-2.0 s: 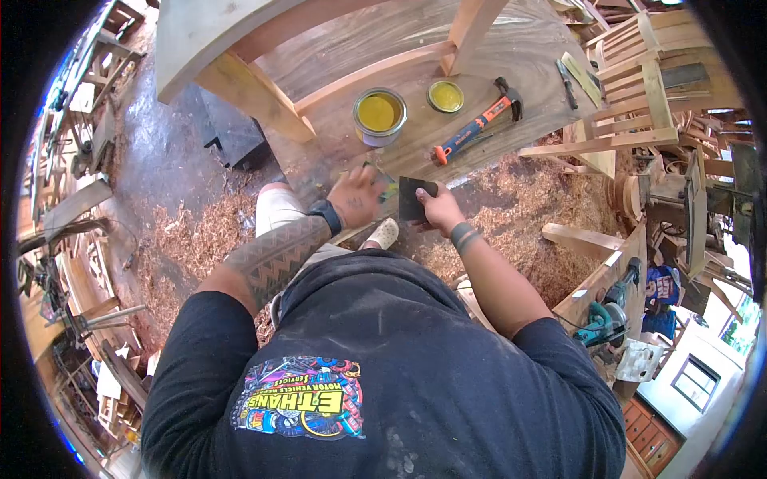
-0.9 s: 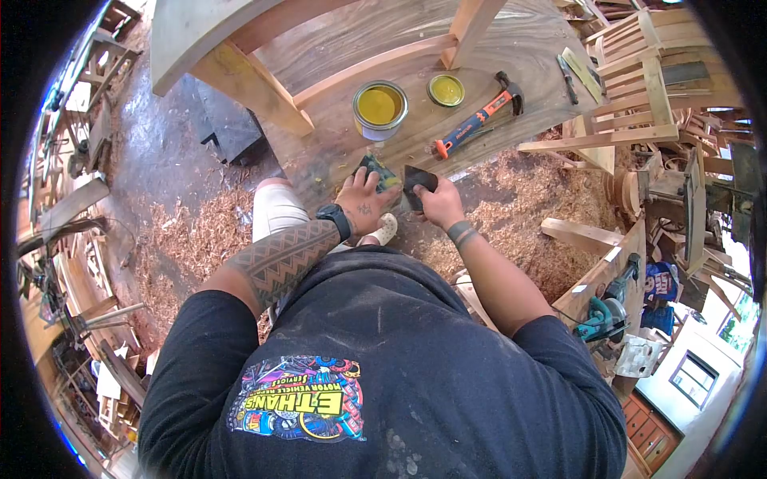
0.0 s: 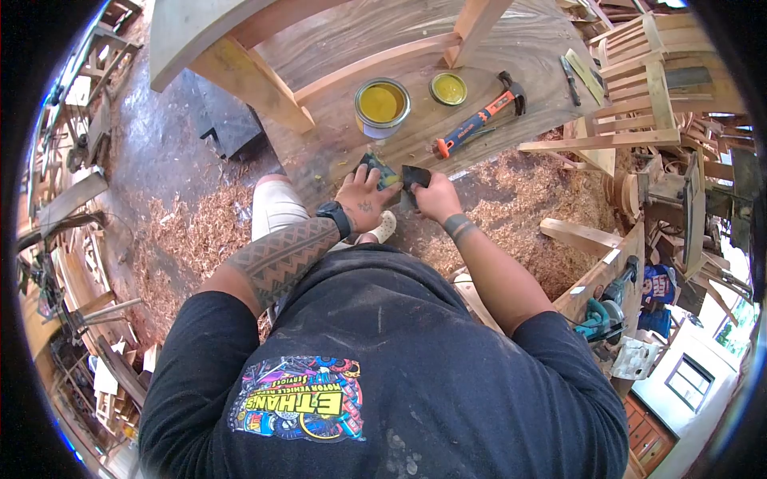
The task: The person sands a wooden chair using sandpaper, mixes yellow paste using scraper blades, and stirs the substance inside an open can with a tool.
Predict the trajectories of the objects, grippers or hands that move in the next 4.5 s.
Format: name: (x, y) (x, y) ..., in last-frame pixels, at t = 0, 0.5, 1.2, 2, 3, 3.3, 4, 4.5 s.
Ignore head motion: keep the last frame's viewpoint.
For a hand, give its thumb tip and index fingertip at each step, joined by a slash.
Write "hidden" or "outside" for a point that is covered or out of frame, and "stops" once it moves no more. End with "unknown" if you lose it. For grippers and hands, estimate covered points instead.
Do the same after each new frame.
paste-smeared metal scraper blade: (381, 174) (371, 177) (368, 177) (363, 178) (357, 173) (354, 174) (361, 178) (356, 182)
black rectangular scraper blade: (415, 183) (396, 176) (396, 184) (376, 193) (366, 184) (363, 185) (371, 161) (354, 169)
left hand: (379, 216)/(398, 183) (353, 209)/(363, 181) (356, 225)/(362, 187) (341, 222)/(360, 204) (346, 216)/(356, 204) (356, 237)/(360, 200) (351, 235)/(359, 201) (352, 227)/(360, 201)
right hand: (414, 184)/(416, 180) (402, 177)/(406, 171) (396, 186)/(399, 177) (382, 194)/(381, 187) (370, 188)/(373, 177) (368, 185)/(368, 174) (370, 167)/(368, 153) (362, 169)/(366, 157)

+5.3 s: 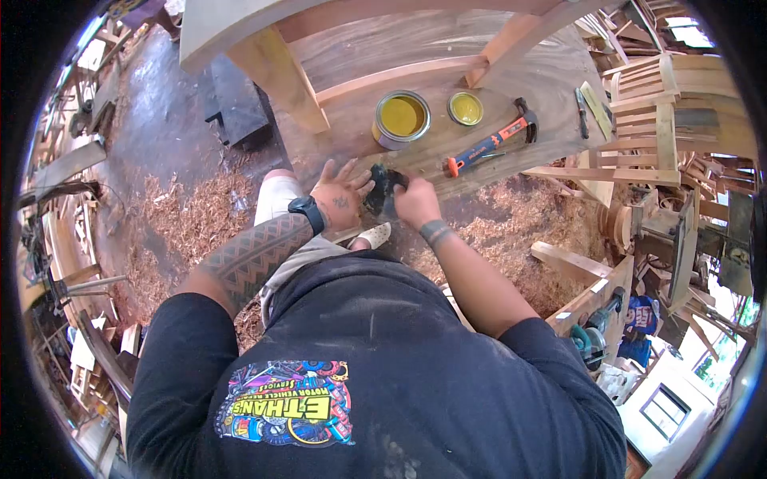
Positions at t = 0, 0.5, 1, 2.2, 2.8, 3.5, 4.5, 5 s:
black rectangular scraper blade: (394, 184) (409, 198) (379, 208) (399, 178) (387, 164) (398, 166) (388, 165) (398, 173)
left hand: (354, 221)/(369, 184) (353, 215)/(370, 184) (358, 206)/(375, 168) (354, 211)/(370, 184) (354, 211)/(370, 186) (353, 208)/(370, 184) (354, 204)/(366, 187) (353, 213)/(364, 191)
right hand: (400, 189)/(402, 177) (404, 195)/(408, 183) (385, 206)/(384, 192) (402, 180)/(406, 170) (391, 169)/(394, 161) (398, 167)/(403, 155) (389, 167)/(395, 156) (394, 171)/(399, 164)

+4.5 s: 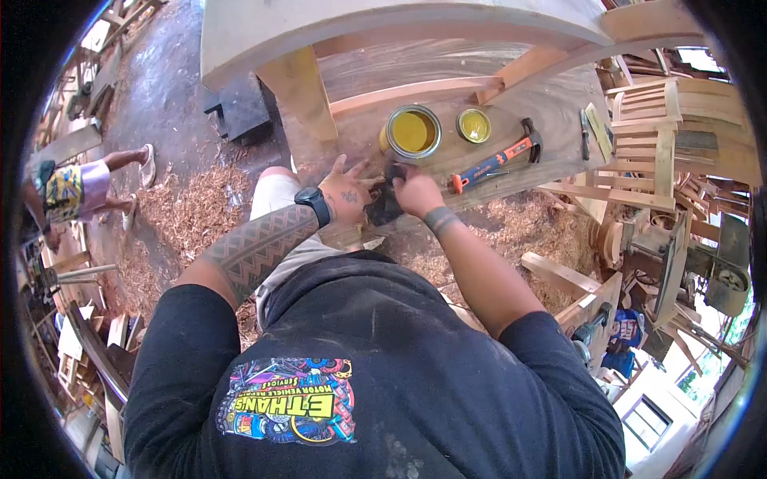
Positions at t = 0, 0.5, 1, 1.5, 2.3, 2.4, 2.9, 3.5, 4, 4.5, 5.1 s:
paste-smeared metal scraper blade: (383, 206) (384, 203) (384, 190) (376, 205) (392, 204) (391, 202) (391, 205) (393, 200) (395, 196) (388, 206) (388, 202)
black rectangular scraper blade: (394, 178) (404, 187) (378, 211) (379, 193) (425, 224) (422, 223) (427, 223) (413, 218) (435, 220) (427, 211) (404, 190)
left hand: (359, 216)/(371, 199) (357, 226)/(369, 203) (357, 233)/(362, 212) (351, 240)/(366, 209) (370, 226)/(379, 189) (369, 223)/(379, 189) (368, 222)/(376, 192) (385, 218)/(381, 204) (378, 193)/(378, 201) (372, 212)/(359, 211) (360, 212)/(360, 207)
right hand: (395, 180)/(402, 169) (400, 186)/(406, 179) (391, 212)/(391, 206) (389, 207)/(386, 190) (428, 227)/(430, 212) (424, 226)/(424, 213) (424, 222)/(421, 210) (416, 220)/(411, 206) (442, 227)/(438, 212) (427, 212)/(429, 205) (411, 192)/(415, 178)

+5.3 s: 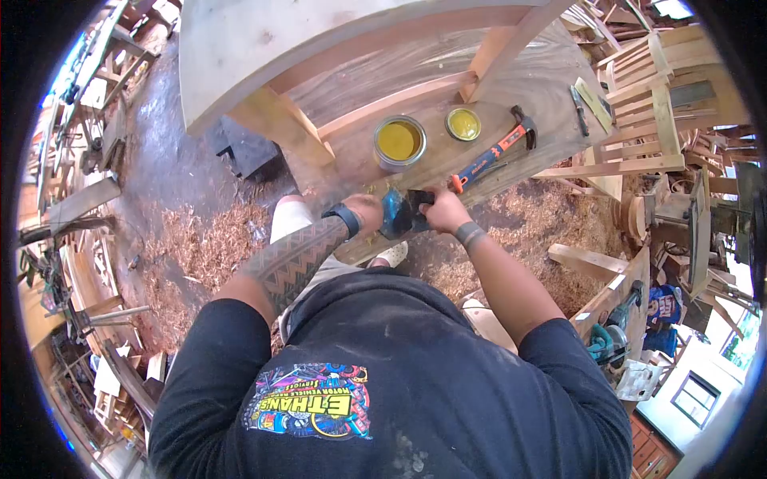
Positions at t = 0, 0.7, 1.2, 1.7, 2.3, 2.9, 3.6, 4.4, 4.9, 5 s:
paste-smeared metal scraper blade: (394, 212) (401, 211) (400, 211) (393, 211) (397, 206) (398, 206) (403, 195) (383, 192) (373, 189) (379, 197)
black rectangular scraper blade: (418, 207) (422, 195) (423, 201) (406, 206) (413, 214) (423, 206) (434, 221) (405, 203) (389, 209) (399, 206)
left hand: (368, 222)/(369, 217) (387, 199)/(382, 193) (386, 204)/(382, 188) (380, 209)/(376, 192) (381, 208)/(378, 192) (380, 207)/(376, 191) (385, 218)/(387, 209) (407, 217)/(395, 175) (387, 202)/(394, 174) (388, 203)/(390, 171)
right hand: (417, 204)/(419, 191) (423, 196)/(427, 183) (423, 201)/(425, 192) (410, 208)/(414, 197) (410, 214)/(413, 205) (416, 209)/(419, 200) (436, 224)/(434, 209) (401, 224)/(401, 201) (392, 232)/(383, 193) (397, 222)/(390, 183)

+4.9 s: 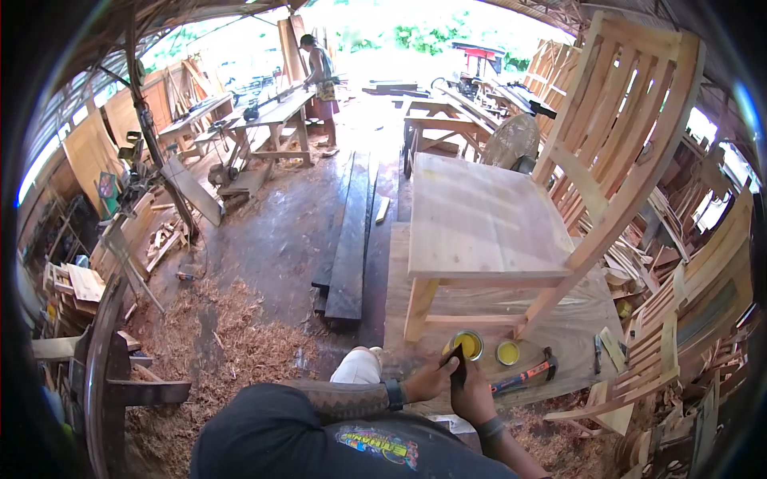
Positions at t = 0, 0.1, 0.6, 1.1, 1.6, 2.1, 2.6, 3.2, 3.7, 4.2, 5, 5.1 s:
paste-smeared metal scraper blade: (452, 357) (453, 362) (453, 360) (454, 358) (433, 353) (426, 359) (436, 358) (449, 358) hidden hidden hidden hidden
black rectangular scraper blade: (459, 366) (465, 367) (443, 382) (476, 375) (431, 384) (438, 373) (436, 385) (467, 370) (457, 380) (444, 218) (469, 232) (469, 232)
left hand: (458, 364)/(464, 355) (459, 365)/(464, 352) (453, 355)/(456, 341) (449, 339)/(456, 340) (443, 353)/(461, 364) (432, 357)/(453, 362) (437, 387)/(455, 369) (448, 375)/(452, 359) (447, 377)/(449, 366) (435, 215)/(434, 193) (468, 241)/(465, 210) unknown
right hand: (455, 379)/(460, 357) (460, 375)/(466, 354) (438, 386)/(440, 371) (473, 385)/(472, 370) (433, 393)/(432, 368) (428, 395)/(429, 363) (435, 387)/(435, 356) (470, 371)/(466, 363) (458, 375)/(459, 367) (471, 371)/(475, 359) (452, 394)/(456, 379) (447, 400)/(450, 385)

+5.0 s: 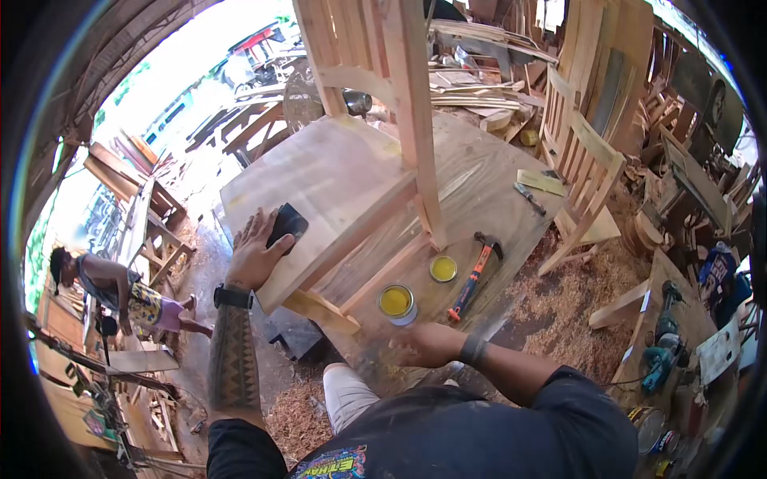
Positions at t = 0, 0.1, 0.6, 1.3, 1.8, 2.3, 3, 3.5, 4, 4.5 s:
right hand: (401, 365)/(396, 347) (402, 372)/(397, 355) (379, 245)/(374, 225) (339, 157)/(347, 138) (338, 169)/(345, 165) (340, 168)/(346, 163) (340, 166)/(347, 163) (339, 170)/(345, 162) (366, 185)/(364, 174) (503, 272)/(508, 273)

